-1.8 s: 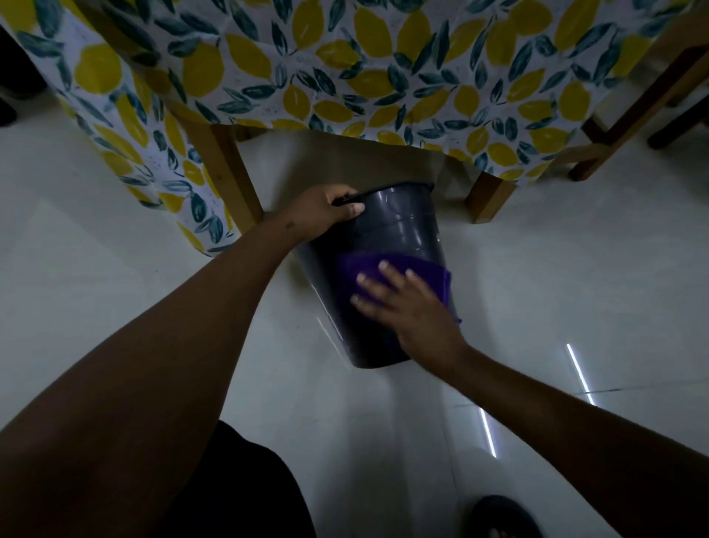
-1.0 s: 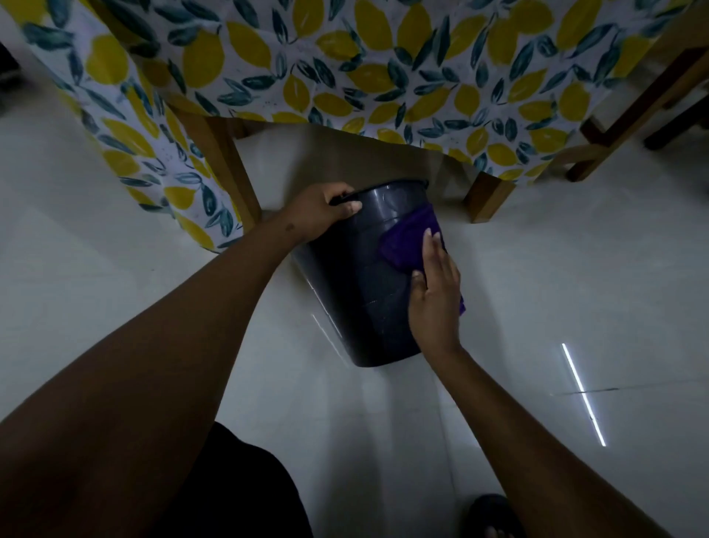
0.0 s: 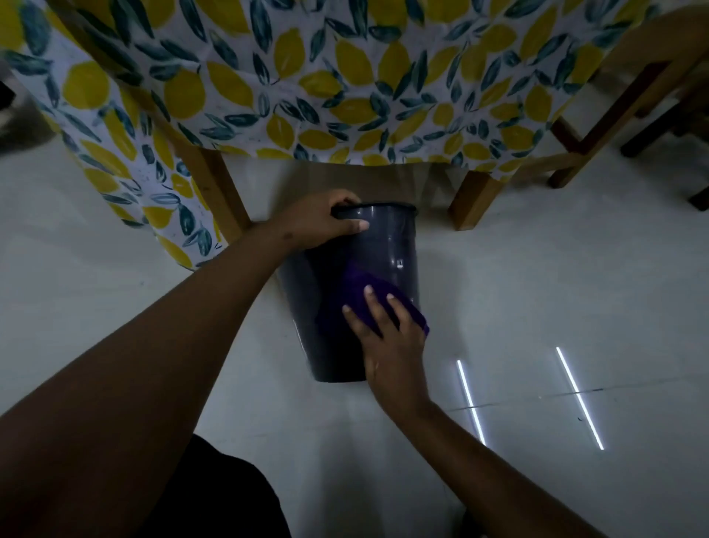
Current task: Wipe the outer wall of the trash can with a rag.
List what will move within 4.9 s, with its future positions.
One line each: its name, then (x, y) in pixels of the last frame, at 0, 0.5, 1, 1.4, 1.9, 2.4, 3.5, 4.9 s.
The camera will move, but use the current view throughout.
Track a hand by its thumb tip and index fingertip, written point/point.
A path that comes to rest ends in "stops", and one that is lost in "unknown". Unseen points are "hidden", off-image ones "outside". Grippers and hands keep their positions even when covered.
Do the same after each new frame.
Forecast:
dark plastic trash can: (353, 288) (351, 288) (346, 287) (342, 286) (344, 287) (343, 290) (354, 278) (355, 271)
purple rag: (373, 306) (383, 303) (387, 273) (384, 256) (371, 266) (354, 314) (403, 261) (383, 299)
left hand: (366, 223)/(358, 205) (355, 224)/(348, 213) (342, 224)/(336, 216) (338, 221)/(333, 211) (340, 225)/(336, 215) (341, 224)/(336, 220) (345, 220)/(329, 224) (353, 217)/(345, 196)
right hand: (368, 342)/(352, 302) (371, 337)/(365, 294) (386, 298)/(393, 261) (386, 274)/(392, 238) (368, 288)/(369, 245) (339, 354)/(320, 308) (404, 262)/(419, 231) (371, 325)/(372, 282)

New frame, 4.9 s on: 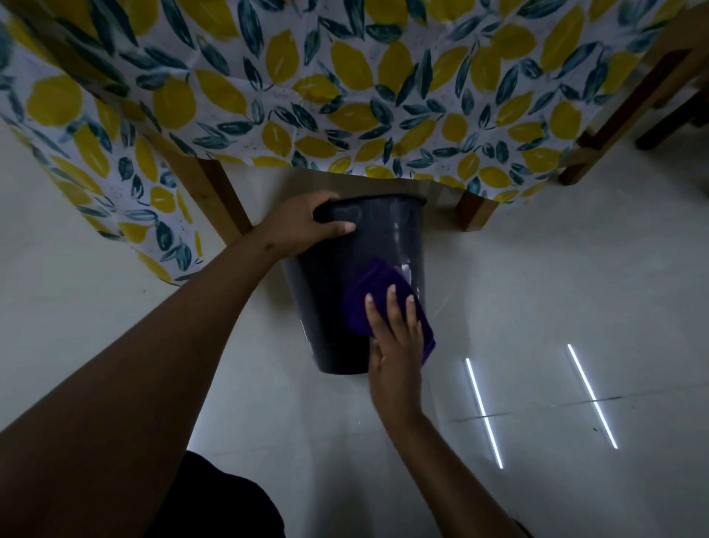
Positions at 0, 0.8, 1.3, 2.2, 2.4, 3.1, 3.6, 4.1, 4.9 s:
purple rag: (387, 310) (389, 258) (375, 296) (405, 270) (375, 309) (400, 277) (365, 329) (367, 339) (364, 328)
left hand: (354, 225)/(345, 203) (353, 229)/(341, 220) (358, 227)/(343, 218) (353, 229)/(339, 222) (350, 230)/(337, 222) (348, 230)/(336, 222) (352, 227)/(341, 221) (342, 211)/(324, 230) (339, 218)/(320, 232)
right hand: (374, 337)/(375, 292) (388, 281)/(393, 240) (360, 321)/(353, 277) (400, 290)/(413, 253) (364, 336)/(352, 290) (403, 283)/(414, 251) (349, 366)/(334, 317) (358, 377)/(333, 334) (356, 365)/(326, 323)

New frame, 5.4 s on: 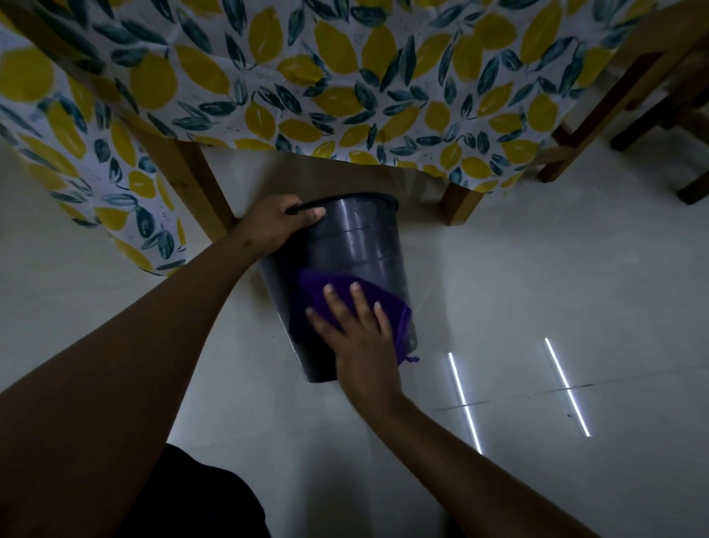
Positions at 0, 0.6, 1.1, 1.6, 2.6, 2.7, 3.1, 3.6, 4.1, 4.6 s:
dark plastic trash can: (338, 285) (346, 282) (335, 284) (336, 290) (326, 299) (335, 303) (338, 301) (344, 305) (348, 305) (334, 301)
purple rag: (353, 312) (394, 251) (367, 272) (352, 309) (326, 320) (331, 294) (324, 347) (319, 352) (324, 348) (336, 340)
left hand: (322, 209)/(302, 223) (321, 211)/(296, 226) (324, 217)/(306, 226) (317, 220)/(304, 228) (329, 216)/(320, 228) (338, 218)/(328, 231) (351, 218)/(342, 226) (367, 224)/(356, 229) (369, 227)/(359, 228) (340, 221)/(331, 229)
right hand: (337, 350)/(313, 303) (391, 265)/(404, 228) (360, 293)/(363, 249) (334, 337)/(329, 291) (321, 353)/(287, 323) (323, 319)/(292, 294) (320, 389)/(280, 358) (300, 389)/(268, 359) (308, 379)/(276, 350) (329, 372)/(296, 338)

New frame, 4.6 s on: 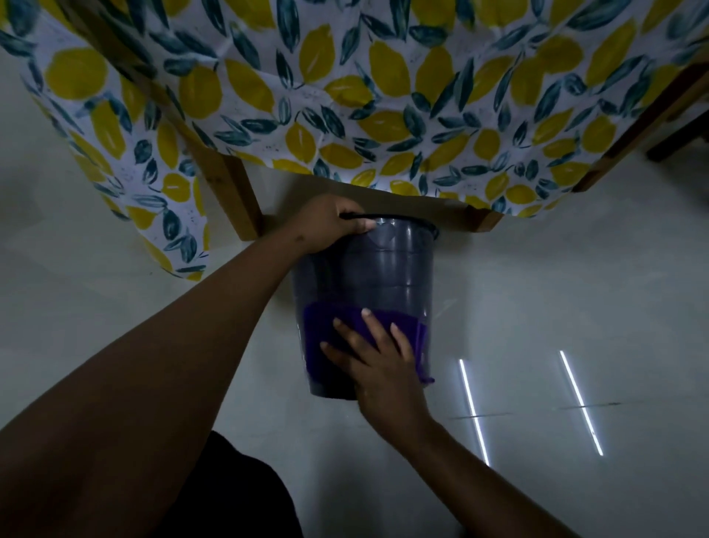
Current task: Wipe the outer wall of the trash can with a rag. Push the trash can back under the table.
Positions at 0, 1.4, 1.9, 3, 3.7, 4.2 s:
dark plastic trash can: (364, 303) (352, 316) (355, 316) (359, 308) (396, 261) (393, 264)
purple rag: (364, 342) (348, 353) (343, 373) (351, 353) (479, 171) (476, 238)
left hand: (374, 223)/(364, 231) (366, 231)/(360, 236) (371, 232)/(362, 238) (373, 223)/(364, 231) (406, 217)/(398, 217) (380, 279)/(371, 266)
right hand: (356, 373)/(325, 338) (341, 389)/(311, 353) (330, 398)/(302, 372) (344, 368)/(315, 357) (512, 182)/(491, 138) (499, 232)/(474, 218)

